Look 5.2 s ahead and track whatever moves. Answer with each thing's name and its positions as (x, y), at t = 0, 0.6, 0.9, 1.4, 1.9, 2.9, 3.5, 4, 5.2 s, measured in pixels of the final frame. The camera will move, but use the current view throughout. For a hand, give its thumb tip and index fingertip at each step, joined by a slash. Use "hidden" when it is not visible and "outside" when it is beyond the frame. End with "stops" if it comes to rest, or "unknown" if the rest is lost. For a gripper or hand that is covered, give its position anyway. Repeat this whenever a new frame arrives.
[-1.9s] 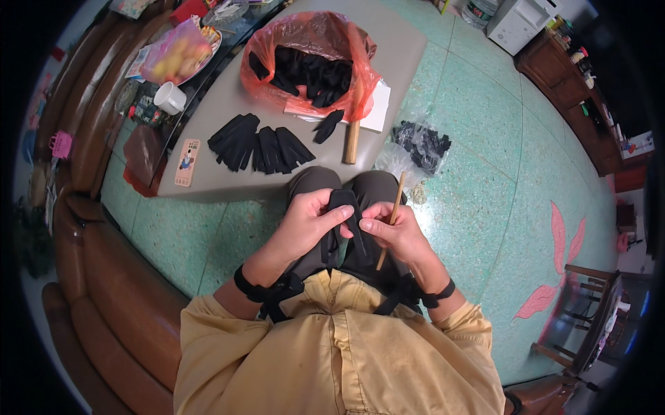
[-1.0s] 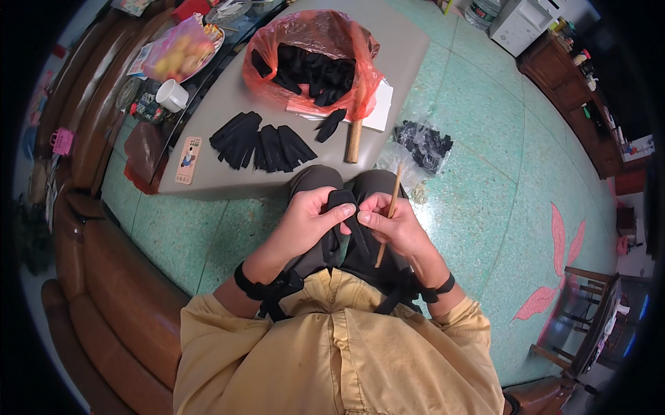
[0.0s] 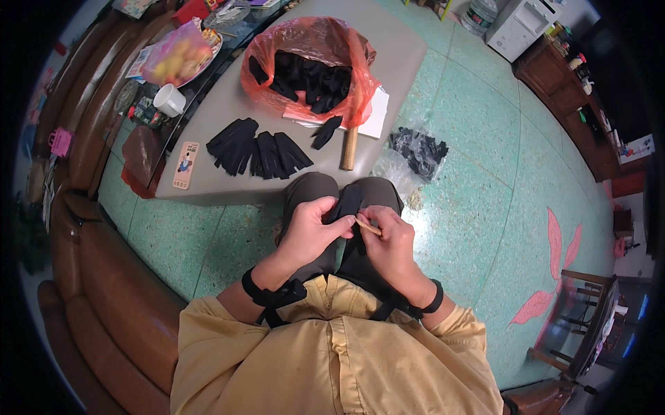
thin wooden stick: (378, 232) (392, 222) (390, 235) (400, 241) (391, 233) (387, 255) hidden hidden (392, 248)
black fabric glove piece: (348, 205) (345, 205) (352, 219) (350, 228) (345, 228) (338, 252) (359, 231) (354, 231) (345, 215)
left hand: (353, 219)/(350, 218) (341, 206)/(341, 199) (330, 204)/(331, 181) (338, 223)/(341, 215) (335, 218)/(338, 213) (348, 238)/(351, 242) (350, 230)/(354, 221) (352, 231)/(352, 227) (345, 202)/(343, 201)
right hand: (362, 220)/(367, 214) (367, 217)/(373, 200) (375, 223)/(374, 212) (374, 231)/(370, 221) (367, 228)/(361, 221) (367, 251)/(369, 242) (370, 235)/(367, 222) (372, 232)/(369, 229) (366, 241)/(367, 244)

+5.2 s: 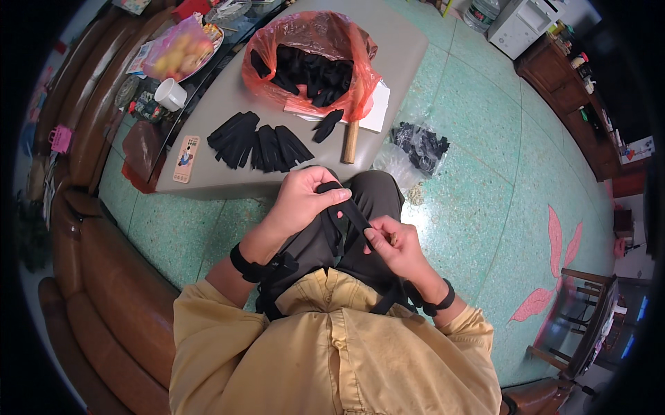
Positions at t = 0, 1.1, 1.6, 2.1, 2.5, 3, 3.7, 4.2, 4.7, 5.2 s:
thin wooden stick: (393, 241) (388, 214) (390, 213) (389, 216) (387, 218) (392, 212) (396, 204) (384, 208) (374, 224) (375, 214)
black fabric glove piece: (346, 207) (351, 215) (352, 211) (362, 213) (363, 213) (364, 209) (369, 203) (358, 201) (349, 176) (348, 176)
left hand: (345, 194)/(343, 194) (350, 220)/(355, 225) (340, 214)/(343, 205) (349, 205)/(344, 201) (355, 215)/(350, 210) (353, 210)/(348, 208) (351, 205)/(343, 205) (348, 215)/(344, 211) (339, 188)/(342, 192) (341, 184)/(344, 183)
right hand: (367, 233)/(367, 236) (356, 214)/(377, 219) (364, 207)/(382, 217) (361, 210)/(378, 223) (364, 204)/(370, 218) (368, 199)/(375, 211) (371, 191)/(375, 203) (357, 208)/(364, 210) (352, 211)/(350, 218) (350, 209)/(356, 216)

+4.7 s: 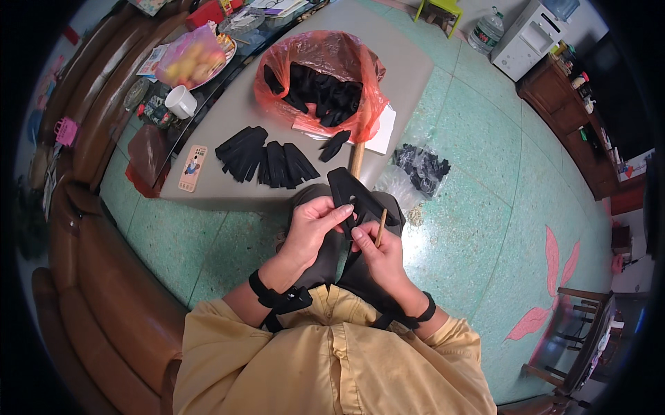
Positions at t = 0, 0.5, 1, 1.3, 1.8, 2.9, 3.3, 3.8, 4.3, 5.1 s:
thin wooden stick: (377, 244) (378, 234) (391, 225) (388, 227) (379, 226) (378, 178) (358, 160) (351, 192) (363, 208) (377, 234)
black fabric glove piece: (355, 197) (355, 197) (352, 216) (348, 223) (342, 224) (301, 167) (303, 161) stops
black fabric glove piece: (334, 145) (334, 145) (334, 145) (334, 145) (334, 145) (334, 145) (345, 143) (333, 189) (333, 209) (338, 210)
left hand: (346, 208)/(349, 212) (347, 205)/(351, 203) (346, 204)/(343, 212) (341, 199)/(344, 213) (346, 213)/(344, 226) (297, 176)/(299, 187) (289, 193)/(287, 190) (315, 182)/(315, 177) (324, 206)/(329, 199) (315, 202)/(322, 196)
right hand: (357, 230)/(354, 237) (354, 228)/(360, 235) (368, 215)/(379, 218) (358, 223)/(357, 237) (353, 221)/(353, 232) (365, 174)/(363, 170) (344, 158)/(336, 146) (334, 191)/(338, 184) (339, 210)/(343, 198) (354, 226)/(363, 226)

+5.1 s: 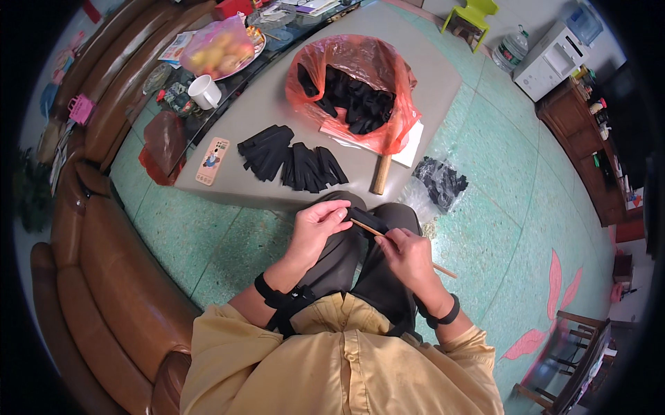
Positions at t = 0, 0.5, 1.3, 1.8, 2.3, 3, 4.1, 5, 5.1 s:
thin wooden stick: (401, 248) (401, 250) (400, 249) (389, 252) (389, 243) (389, 247) (396, 240) (404, 235) (404, 236)
black fabric glove piece: (368, 222) (372, 225) (371, 230) (369, 230) (369, 221) (363, 224) (362, 221) (375, 248) (376, 254)
left hand: (344, 211)/(351, 206) (346, 212)/(352, 208) (353, 214)/(356, 214) (351, 207)/(351, 210) (349, 211)/(351, 207) (362, 224)/(364, 212) (343, 204)/(345, 205) (368, 229)/(365, 228) (369, 234)/(367, 231)
right hand: (380, 238)/(389, 239) (381, 239)/(391, 243) (379, 232)/(385, 236) (365, 241)/(375, 244) (377, 234)/(380, 235) (377, 230)/(371, 243) (382, 222)/(379, 233) (380, 232)/(381, 230) (381, 232)/(382, 232)

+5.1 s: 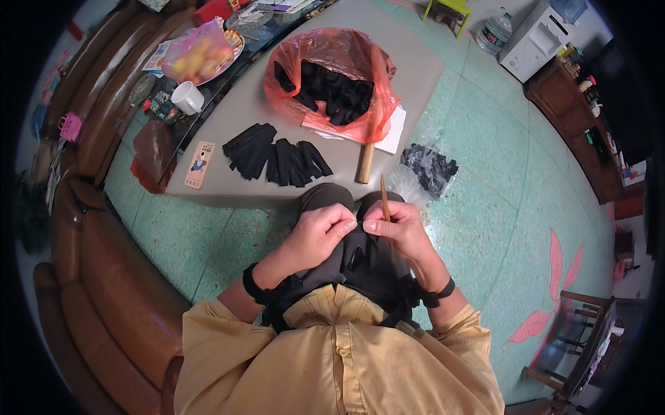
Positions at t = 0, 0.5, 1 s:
black fabric glove piece: (356, 242) (354, 218) (357, 229)
left hand: (351, 222)/(349, 220) (347, 216)/(350, 204) (336, 222)/(348, 208)
right hand: (364, 220)/(364, 220) (365, 206)/(364, 210) (375, 212)/(375, 213)

